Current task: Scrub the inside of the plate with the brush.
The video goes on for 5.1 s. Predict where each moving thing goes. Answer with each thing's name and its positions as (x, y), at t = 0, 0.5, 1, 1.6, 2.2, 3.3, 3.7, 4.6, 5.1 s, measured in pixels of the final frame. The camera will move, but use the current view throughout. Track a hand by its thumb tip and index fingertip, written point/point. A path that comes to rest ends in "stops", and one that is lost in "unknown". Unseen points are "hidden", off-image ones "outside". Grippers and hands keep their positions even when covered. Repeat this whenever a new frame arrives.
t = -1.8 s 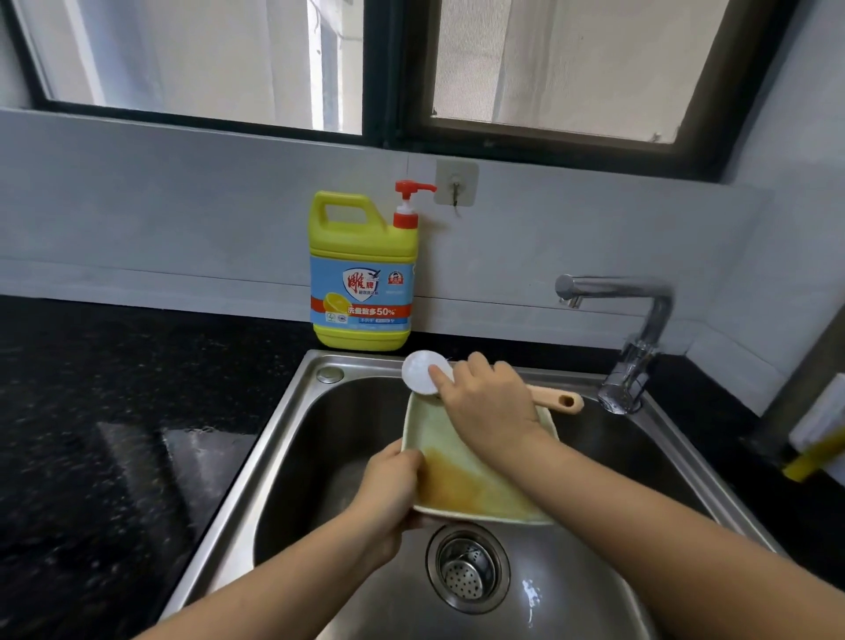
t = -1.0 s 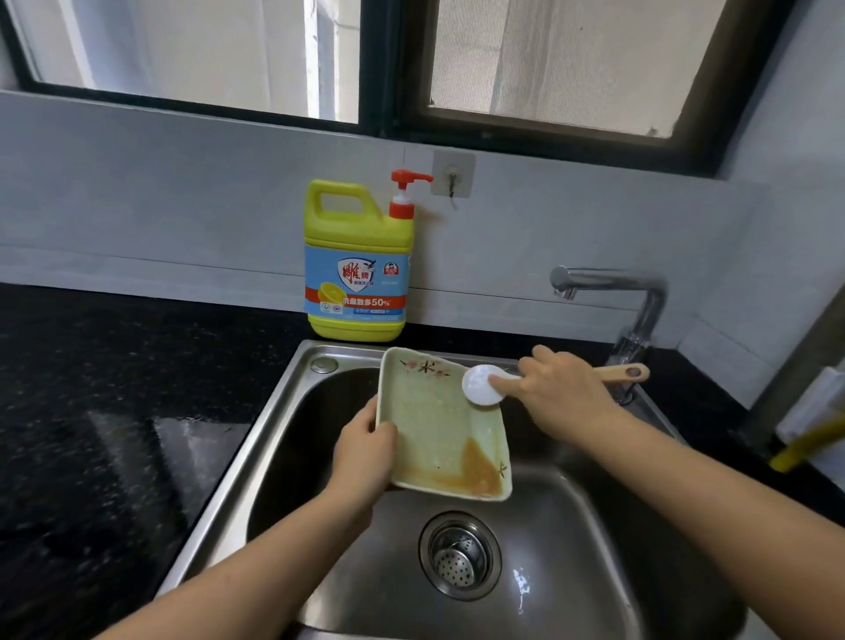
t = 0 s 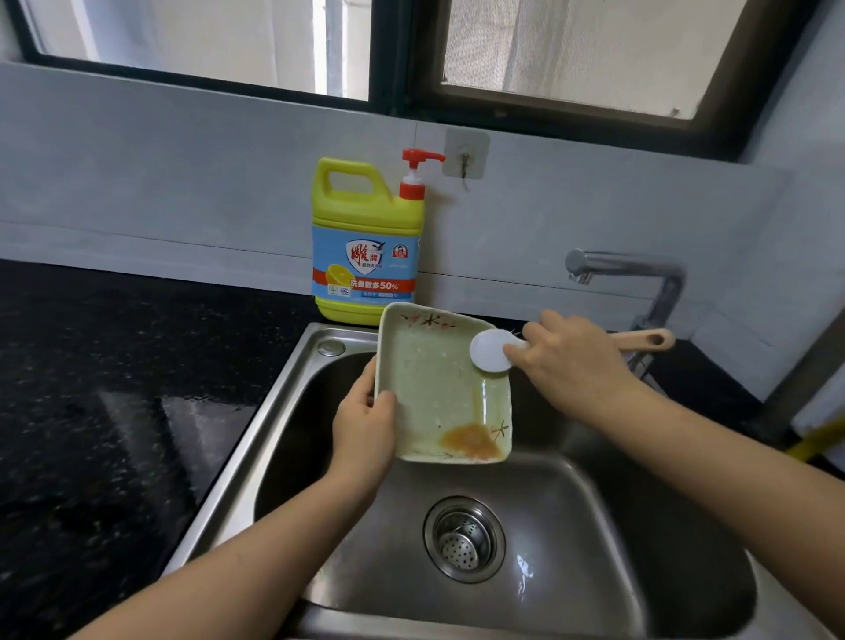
pale green square plate: (444, 387) (437, 388) (452, 394) (461, 406) (457, 411) (462, 411) (457, 417) (452, 401) (487, 430)
white dish brush with wooden handle: (572, 346) (566, 351) (559, 340) (573, 350) (600, 345) (555, 389) (525, 401) (530, 445) (557, 416)
left hand: (386, 398)/(403, 355) (383, 394)/(401, 355) (389, 407)/(420, 372) (396, 413)/(428, 384) (398, 412)/(429, 383) (405, 422)/(430, 403) (406, 420)/(425, 409) (399, 383)/(419, 383) (428, 399)/(451, 404)
right hand: (566, 386)/(558, 383) (523, 366)/(525, 368) (539, 367)/(540, 371) (535, 356)/(533, 360) (559, 351)/(550, 349) (515, 378)/(506, 370) (490, 386)/(469, 365) (476, 440)/(443, 424) (534, 441)/(507, 418)

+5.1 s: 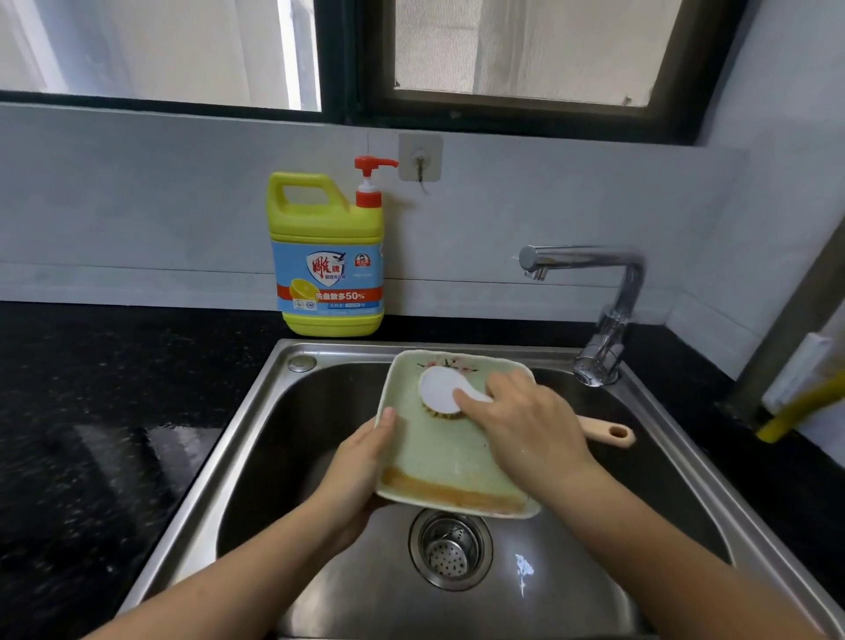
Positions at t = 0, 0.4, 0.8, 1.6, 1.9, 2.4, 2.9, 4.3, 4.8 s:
pale green square plate: (457, 434) (424, 406) (418, 399) (424, 404) (421, 403) (418, 403) (419, 403) (435, 408) (460, 408)
white dish brush with wooden handle: (526, 414) (536, 425) (501, 452) (496, 445) (545, 427) (548, 434) (470, 431) (560, 440) (593, 414)
left hand: (394, 408)/(420, 411) (361, 394)/(377, 391) (356, 388)/(377, 381) (362, 389)/(381, 382) (360, 388)/(374, 376) (359, 389)/(374, 381) (360, 391)/(382, 394) (378, 413)/(394, 354) (406, 397)/(421, 325)
right hand: (505, 442)/(476, 421) (465, 427)/(449, 415) (443, 444)/(405, 424) (437, 444)/(405, 431) (483, 426)/(471, 418) (477, 431)/(455, 420) (447, 477)/(414, 452) (524, 445)/(504, 445) (579, 443)/(564, 434)

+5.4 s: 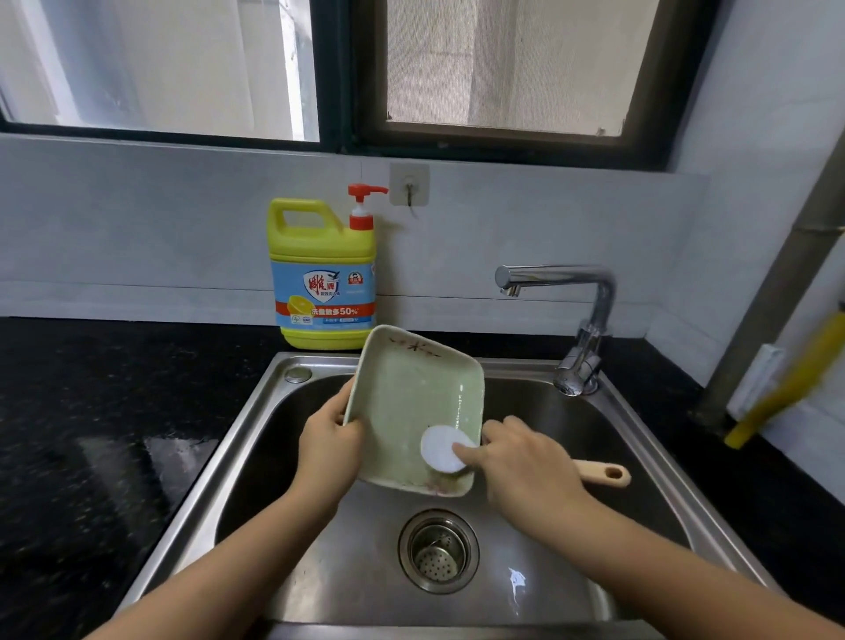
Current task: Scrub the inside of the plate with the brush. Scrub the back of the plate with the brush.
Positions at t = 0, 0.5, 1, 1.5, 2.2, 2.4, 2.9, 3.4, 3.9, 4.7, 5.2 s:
pale green square plate: (417, 410) (432, 397) (436, 411) (461, 439) (405, 452) (411, 451) (406, 449) (407, 453) (403, 443) (411, 449) (431, 431)
white dish brush with wooden handle: (524, 463) (544, 401) (539, 444) (543, 450) (491, 452) (550, 444) (531, 454) (508, 461) (495, 462) (553, 443) (532, 461)
left hand: (359, 422)/(379, 376) (384, 424)/(388, 401) (398, 447)/(401, 433) (422, 469)/(426, 433) (419, 444)/(411, 399) (415, 455)/(416, 408) (414, 451)/(410, 409) (416, 456)/(414, 417) (415, 431)/(400, 392) (415, 448)/(408, 413) (407, 428)/(395, 375)
right hand: (482, 448)/(451, 428) (506, 369)/(507, 337) (503, 421)/(493, 406) (515, 432)/(501, 438) (454, 462)/(402, 409) (500, 405)/(472, 354) (487, 434)/(451, 366) (473, 457)/(420, 405) (472, 458)/(420, 400) (502, 408)/(480, 358) (479, 453)/(483, 386)

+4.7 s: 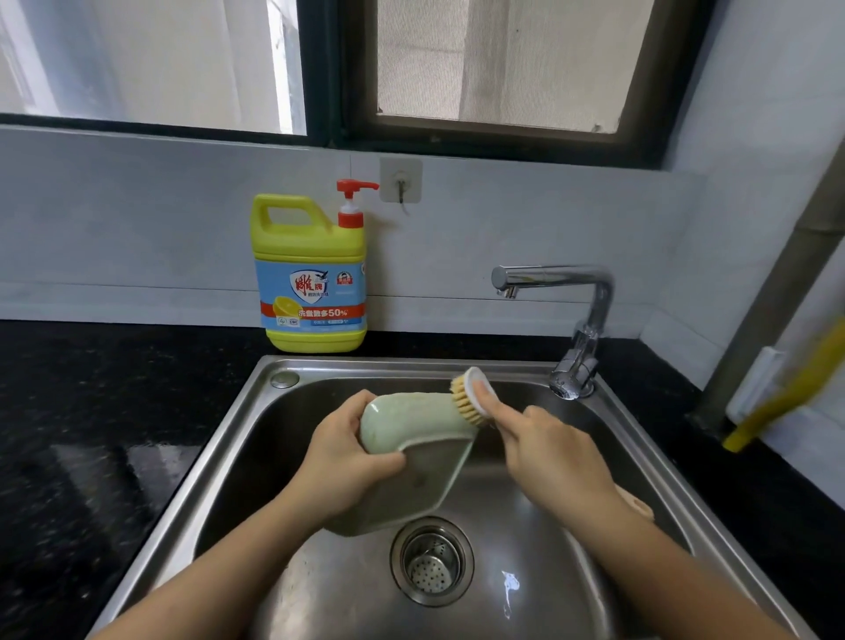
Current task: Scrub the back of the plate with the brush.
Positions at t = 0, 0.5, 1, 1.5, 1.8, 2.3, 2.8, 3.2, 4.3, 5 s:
pale green square plate: (404, 461) (424, 440) (445, 474) (405, 453) (404, 460) (407, 454) (407, 455) (402, 456) (396, 453) (398, 449)
white dish brush with wooden handle: (552, 451) (530, 470) (514, 460) (507, 457) (518, 463) (551, 453) (561, 450) (490, 473) (497, 470) (519, 459)
left hand: (408, 459)/(400, 421) (400, 439)/(386, 382) (442, 494)/(425, 457) (413, 454)/(394, 421) (417, 458)/(401, 424) (410, 455)/(392, 420) (409, 457)/(394, 423) (414, 463)/(395, 424) (403, 439)/(382, 407) (399, 428)/(377, 397)
right hand: (499, 415)/(475, 362) (475, 463)/(478, 391) (463, 482)/(461, 369) (469, 459)/(420, 401) (482, 460)/(432, 391) (510, 417)/(475, 367) (521, 414)/(487, 367) (463, 486)/(396, 435) (475, 474)/(415, 410) (496, 457)/(439, 404)

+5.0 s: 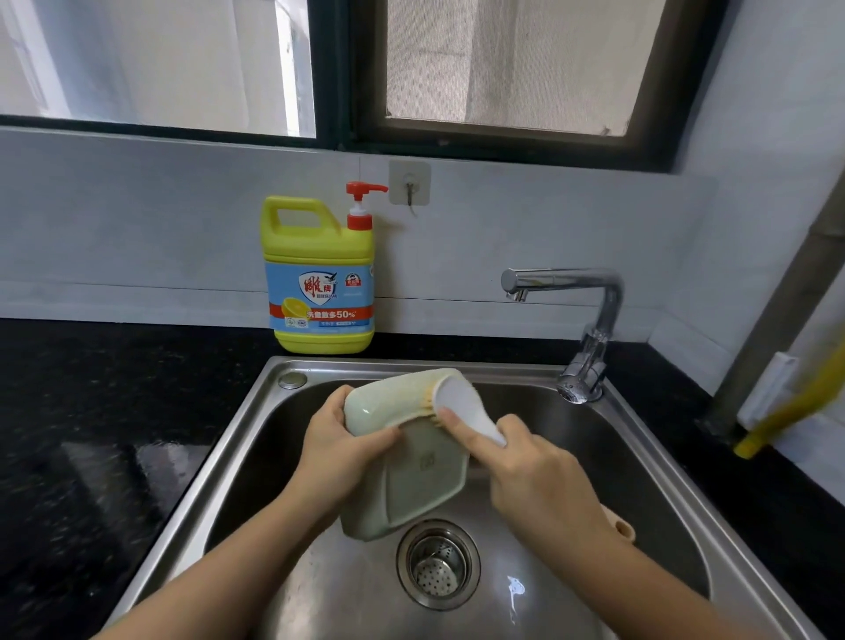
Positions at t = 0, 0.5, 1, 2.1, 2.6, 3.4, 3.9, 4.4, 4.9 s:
pale green square plate: (407, 451) (405, 449) (425, 450) (438, 476) (429, 445) (422, 440) (421, 454) (417, 456) (414, 458)
white dish brush with wooden handle: (528, 463) (498, 462) (543, 426) (492, 433) (573, 418) (579, 458) (555, 440) (503, 456) (485, 462)
left hand: (408, 430)/(385, 399) (413, 437)/(394, 402) (427, 450)/(409, 413) (451, 477)/(440, 418) (427, 457)/(407, 421) (420, 445)/(403, 410) (421, 461)/(403, 430) (419, 460)/(410, 415) (433, 459)/(404, 417)
right hand: (505, 461)/(448, 406) (468, 465)/(409, 408) (487, 415)/(511, 335) (443, 471)/(435, 425) (508, 392)/(496, 338) (518, 417)/(510, 363) (489, 413)/(464, 357) (456, 453)/(417, 409) (448, 453)/(397, 413)

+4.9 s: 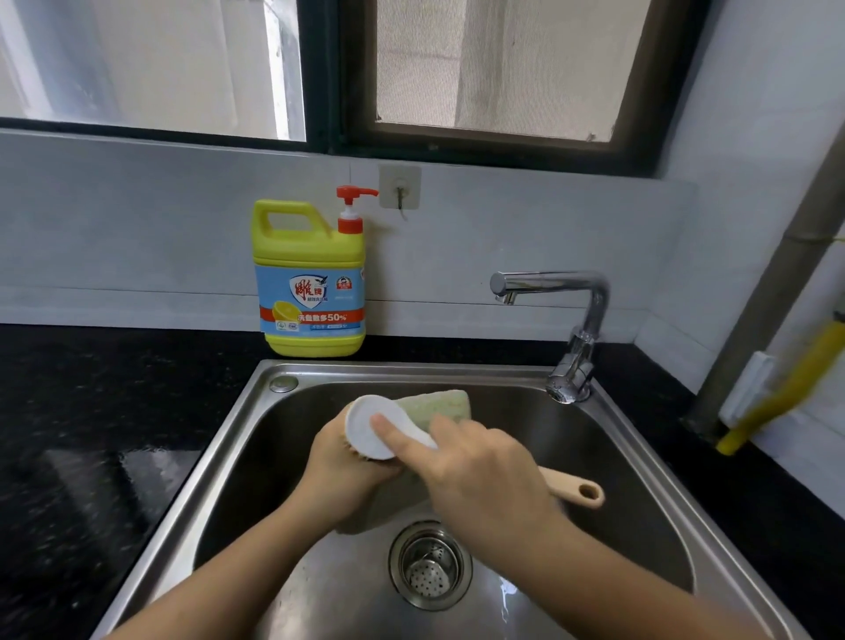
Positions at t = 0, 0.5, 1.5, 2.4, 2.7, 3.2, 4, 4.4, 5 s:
pale green square plate: (405, 459) (399, 449) (406, 454) (401, 464) (405, 462) (402, 456) (439, 442) (429, 468) (405, 449)
white dish brush with wooden handle: (475, 462) (527, 455) (556, 432) (506, 442) (565, 434) (551, 451) (544, 443) (502, 425) (562, 441)
left hand: (425, 460)/(395, 419) (402, 437)/(384, 404) (410, 454)/(391, 418) (409, 470)/(405, 429) (408, 464)/(396, 433) (397, 440)/(380, 404) (418, 461)/(386, 427) (419, 479)/(405, 451) (403, 450)/(382, 422)
right hand: (439, 453)/(388, 415) (498, 440)/(452, 398) (501, 391)/(480, 348) (462, 477)/(424, 416) (510, 403)/(476, 356) (496, 422)/(479, 372) (484, 470)/(476, 381) (458, 460)/(432, 357) (512, 424)/(474, 371)

